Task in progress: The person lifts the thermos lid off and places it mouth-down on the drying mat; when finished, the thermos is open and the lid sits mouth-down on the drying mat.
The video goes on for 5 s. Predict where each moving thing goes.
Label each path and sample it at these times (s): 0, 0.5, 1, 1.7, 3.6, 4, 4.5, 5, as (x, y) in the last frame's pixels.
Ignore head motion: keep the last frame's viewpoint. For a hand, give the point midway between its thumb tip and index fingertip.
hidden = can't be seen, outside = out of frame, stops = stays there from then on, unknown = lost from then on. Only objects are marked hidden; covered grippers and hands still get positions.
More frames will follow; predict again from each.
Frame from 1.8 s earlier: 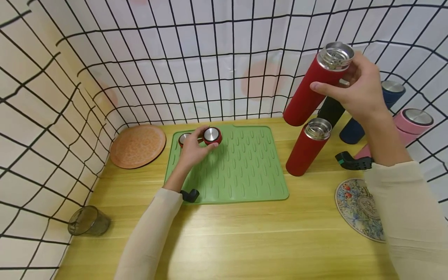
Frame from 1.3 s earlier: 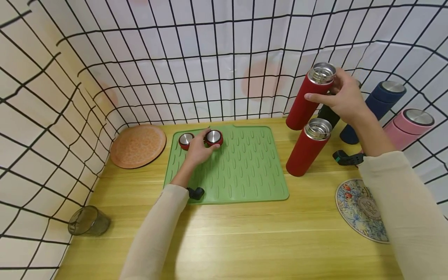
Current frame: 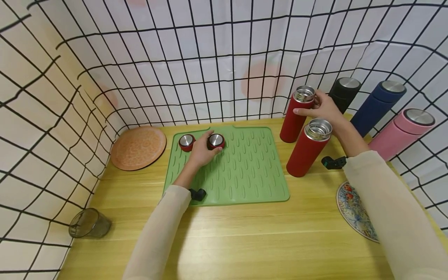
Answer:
black thermos body: (341, 100) (341, 100) (341, 100) (341, 100) (398, 114) (315, 160) (271, 175) (263, 179)
black thermos lid: (348, 86) (348, 86) (348, 86) (348, 86) (443, 57) (325, 120) (260, 147) (240, 158)
left hand: (221, 139) (218, 138) (217, 149) (213, 166) (216, 176) (228, 169) (240, 158) (243, 160)
right hand: (303, 99) (315, 88) (347, 81) (352, 91) (399, 90) (317, 140) (268, 162) (252, 167)

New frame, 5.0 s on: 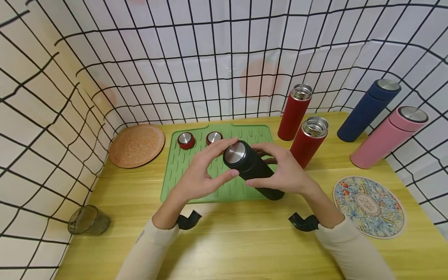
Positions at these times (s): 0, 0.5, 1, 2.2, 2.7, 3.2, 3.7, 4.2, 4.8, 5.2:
black thermos body: (260, 175) (260, 177) (260, 171) (262, 170) (259, 166) (262, 180) (254, 162) (263, 172) (259, 165) (263, 174)
black thermos lid: (238, 155) (234, 160) (233, 157) (235, 157) (234, 155) (232, 168) (230, 152) (235, 164) (233, 153) (235, 160)
left hand: (241, 156) (242, 158) (243, 156) (242, 157) (240, 154) (240, 167) (236, 150) (234, 161) (235, 153) (237, 160)
right hand: (251, 164) (246, 167) (244, 165) (247, 165) (246, 163) (246, 177) (243, 160) (248, 169) (247, 163) (249, 169)

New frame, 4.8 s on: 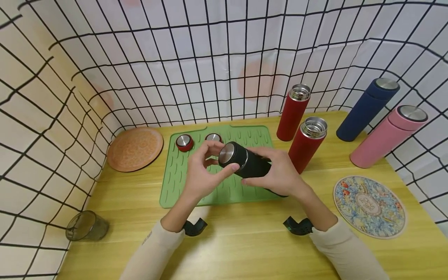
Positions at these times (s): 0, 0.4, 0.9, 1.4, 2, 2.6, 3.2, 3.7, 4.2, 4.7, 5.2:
black thermos body: (258, 167) (262, 176) (260, 173) (259, 173) (258, 171) (262, 170) (306, 134) (339, 99) (373, 63) (340, 94) (331, 104)
black thermos lid: (232, 156) (233, 162) (231, 161) (230, 161) (230, 160) (217, 153) (202, 153) (189, 156) (184, 161) (181, 164) (182, 165)
left hand: (234, 156) (235, 162) (234, 160) (236, 161) (233, 159) (220, 152) (205, 153) (195, 155) (189, 160) (186, 163) (187, 165)
right hand: (246, 165) (248, 171) (245, 170) (245, 171) (245, 169) (255, 162) (309, 122) unknown

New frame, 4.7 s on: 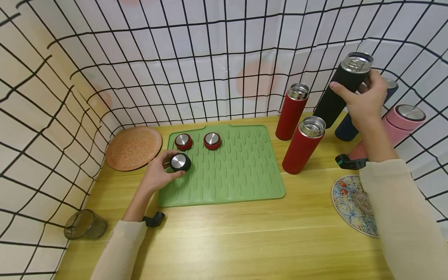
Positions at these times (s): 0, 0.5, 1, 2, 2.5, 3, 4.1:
black thermos body: (338, 93) (329, 104) (325, 104) stops
pink thermos body: (389, 137) (389, 137) (389, 137) (389, 137) (389, 137) (389, 137) (380, 144)
left hand: (185, 163) (186, 164) (187, 164) (190, 158) (197, 156) (197, 159) (192, 162)
right hand: (346, 76) (333, 92) (328, 97) (352, 89) (408, 94) (420, 109) (386, 129)

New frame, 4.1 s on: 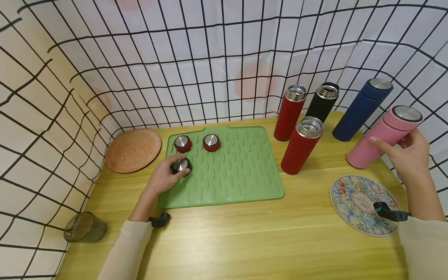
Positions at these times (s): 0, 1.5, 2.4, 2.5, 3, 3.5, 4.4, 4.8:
pink thermos body: (376, 143) (292, 169) (256, 174) (255, 174) (252, 172) (250, 161) (254, 173) (249, 158)
pink thermos lid: (404, 117) (278, 142) (230, 161) (229, 163) (228, 156) (227, 150) (229, 164) (226, 149)
left hand: (191, 163) (219, 153) (239, 159) (239, 160) (237, 154) (234, 148) (234, 162) (230, 148)
right hand: (382, 129) (286, 157) (244, 170) (243, 171) (241, 168) (241, 160) (243, 170) (241, 158)

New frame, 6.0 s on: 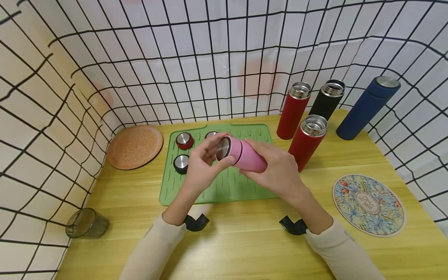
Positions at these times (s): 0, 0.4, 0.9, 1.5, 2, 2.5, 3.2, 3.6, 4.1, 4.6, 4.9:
pink thermos body: (253, 159) (260, 164) (259, 170) (252, 154) (253, 157) (251, 156) (253, 159) (254, 157) (252, 155) (257, 166) (256, 167)
pink thermos lid: (228, 149) (233, 153) (233, 161) (228, 147) (228, 150) (226, 149) (228, 151) (229, 150) (227, 146) (230, 158) (229, 158)
left hand: (234, 147) (234, 151) (236, 159) (229, 148) (232, 150) (232, 147) (232, 151) (232, 148) (229, 144) (233, 156) (233, 155)
right hand: (245, 157) (248, 161) (248, 167) (242, 155) (242, 158) (242, 156) (243, 159) (244, 158) (243, 153) (246, 165) (245, 165)

